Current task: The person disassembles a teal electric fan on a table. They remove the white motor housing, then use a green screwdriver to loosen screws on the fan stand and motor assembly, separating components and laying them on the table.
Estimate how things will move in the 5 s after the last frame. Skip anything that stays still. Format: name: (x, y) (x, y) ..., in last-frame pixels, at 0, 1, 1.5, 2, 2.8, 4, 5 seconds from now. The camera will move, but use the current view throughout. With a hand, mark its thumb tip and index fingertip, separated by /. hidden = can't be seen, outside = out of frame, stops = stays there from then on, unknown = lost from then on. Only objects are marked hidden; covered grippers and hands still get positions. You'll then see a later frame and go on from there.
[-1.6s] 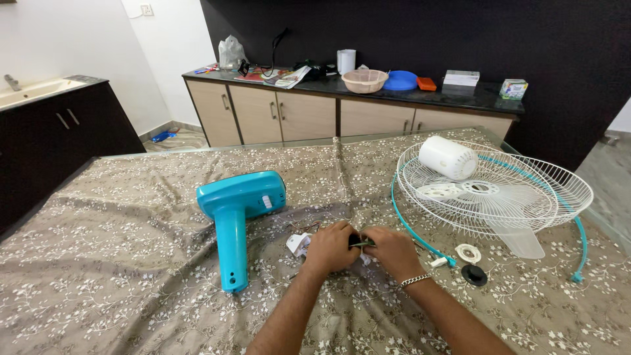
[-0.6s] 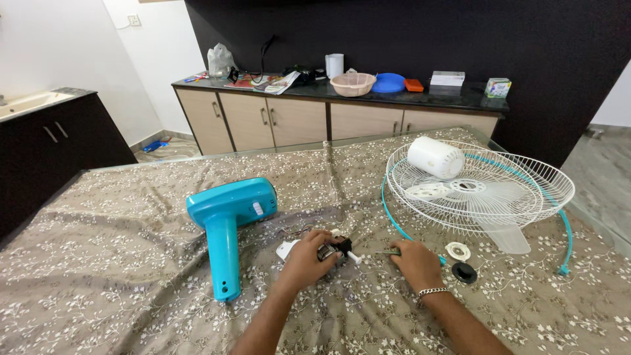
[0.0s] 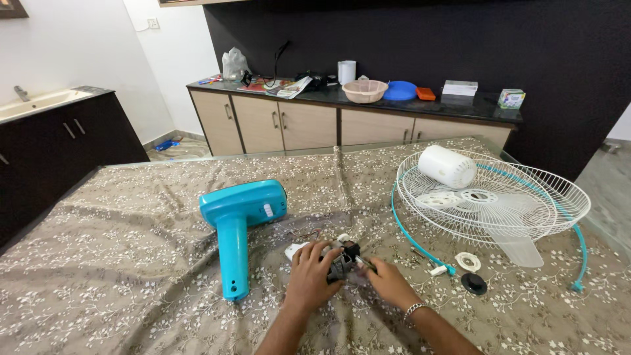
green-handled screwdriver: (369, 264) (375, 263) (375, 269) (371, 267) (372, 270) (367, 277) (364, 275)
right hand: (362, 266)/(362, 263) (363, 264)/(362, 259) (366, 271)/(372, 258) (364, 269)/(371, 260) (364, 273)/(364, 254) (368, 269)/(358, 270) (365, 269)/(359, 277)

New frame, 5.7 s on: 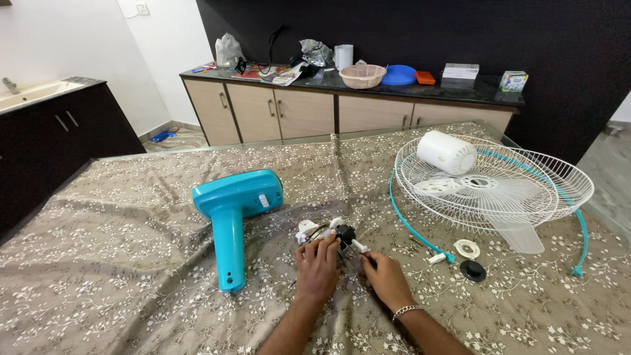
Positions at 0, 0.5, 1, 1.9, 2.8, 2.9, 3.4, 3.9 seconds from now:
right hand: (362, 259)/(362, 262) (361, 255)/(371, 250) (361, 260)/(372, 251) (363, 257)/(370, 250) (360, 258)/(370, 260) (363, 257)/(370, 268) (362, 257)/(367, 265) (358, 260)/(365, 260)

